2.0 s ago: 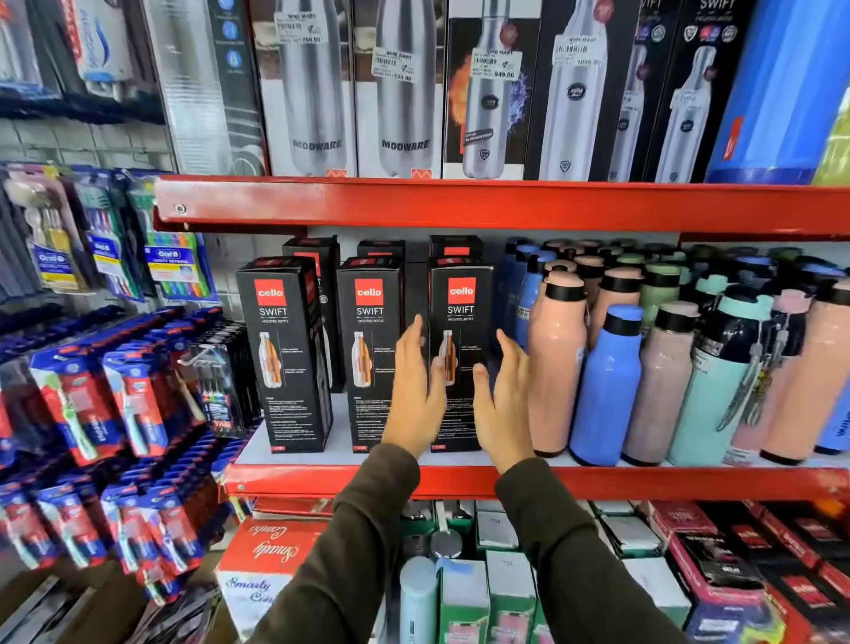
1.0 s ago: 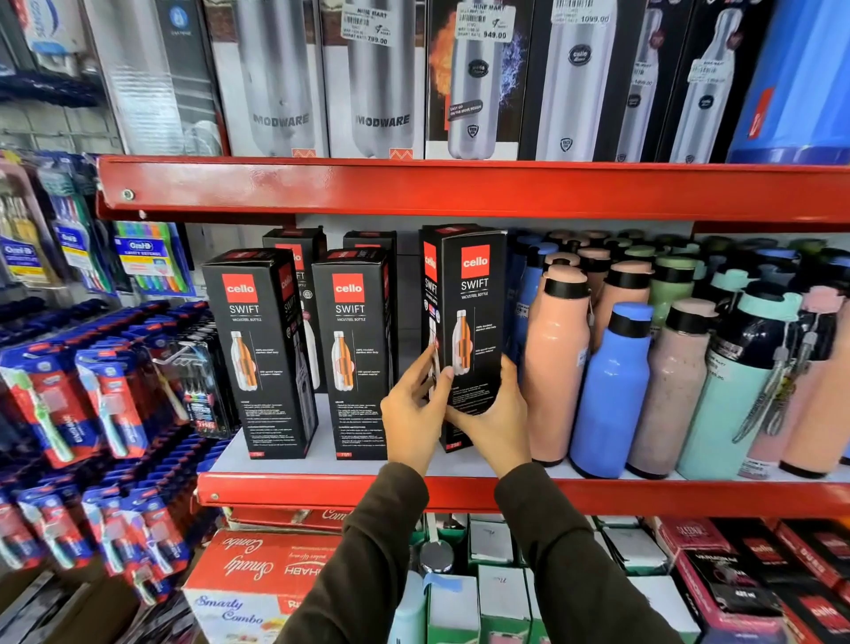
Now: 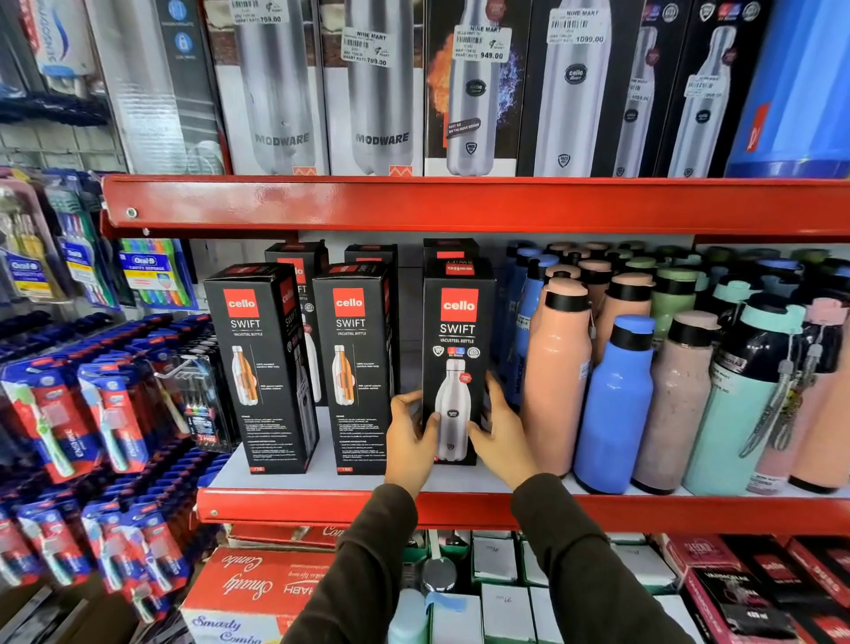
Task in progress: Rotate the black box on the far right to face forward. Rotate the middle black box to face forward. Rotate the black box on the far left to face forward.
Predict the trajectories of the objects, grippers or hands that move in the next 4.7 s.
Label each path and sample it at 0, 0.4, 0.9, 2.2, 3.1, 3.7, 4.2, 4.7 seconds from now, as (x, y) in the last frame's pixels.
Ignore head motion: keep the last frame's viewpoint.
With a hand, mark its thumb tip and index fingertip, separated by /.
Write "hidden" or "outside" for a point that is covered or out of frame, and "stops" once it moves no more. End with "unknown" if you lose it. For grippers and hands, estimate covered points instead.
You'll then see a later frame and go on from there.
left hand: (434, 416)/(424, 396) (437, 416)/(427, 397) (429, 427)/(416, 396) (338, 409)/(329, 388) (330, 417)/(322, 398) (337, 421)/(332, 401) (302, 425)/(299, 401) (237, 417)/(229, 392)
right hand: (469, 424)/(479, 362) (474, 426)/(483, 367) (473, 430)/(487, 392) (329, 440)/(375, 385) (370, 437)/(386, 378) (380, 433)/(391, 382) (374, 435)/(373, 409) (289, 433)/(304, 401)

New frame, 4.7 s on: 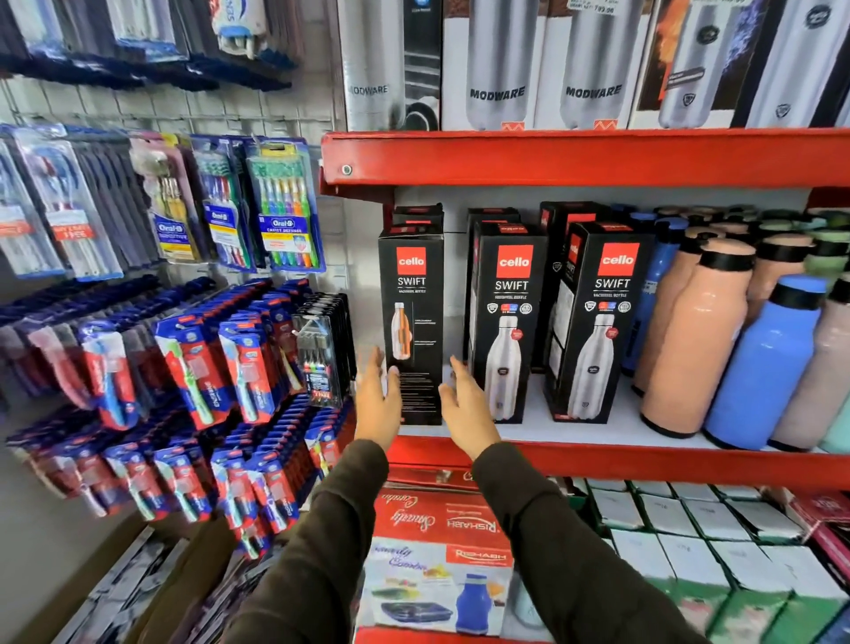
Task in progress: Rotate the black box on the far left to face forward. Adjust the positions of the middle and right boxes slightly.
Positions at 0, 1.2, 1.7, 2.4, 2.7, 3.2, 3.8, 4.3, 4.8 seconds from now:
left hand: (395, 369)/(379, 347) (372, 355)/(380, 332) (394, 363)/(388, 346) (388, 369)/(387, 350) (387, 376)/(387, 356) (384, 388)/(382, 369) (478, 379)/(474, 346) (481, 367)/(472, 347) (485, 382)/(468, 361)
right hand: (444, 386)/(450, 357) (395, 397)/(433, 342) (431, 386)/(444, 336) (435, 373)/(441, 344) (437, 377)/(442, 353) (438, 389)/(443, 366) (533, 368)/(542, 344) (529, 371)/(531, 350) (537, 389)/(538, 366)

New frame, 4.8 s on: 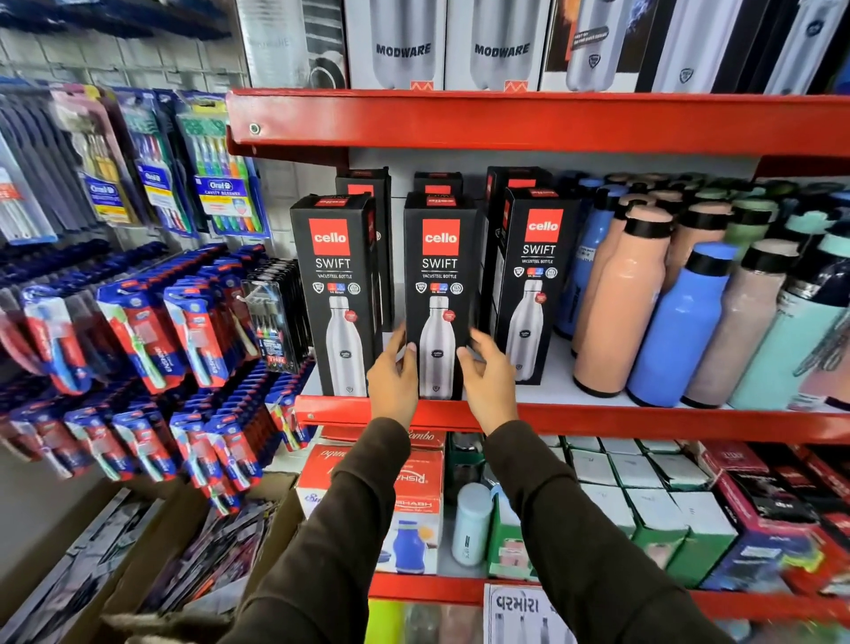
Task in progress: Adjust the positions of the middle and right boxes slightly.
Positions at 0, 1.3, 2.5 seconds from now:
black Cello Swift bottle box: (531, 289) (530, 290) (541, 304)
left hand: (413, 344)/(401, 325) (509, 338)/(492, 315) (512, 351)/(503, 342)
right hand: (462, 351)/(467, 329) (548, 335)/(557, 313) (567, 356)/(565, 340)

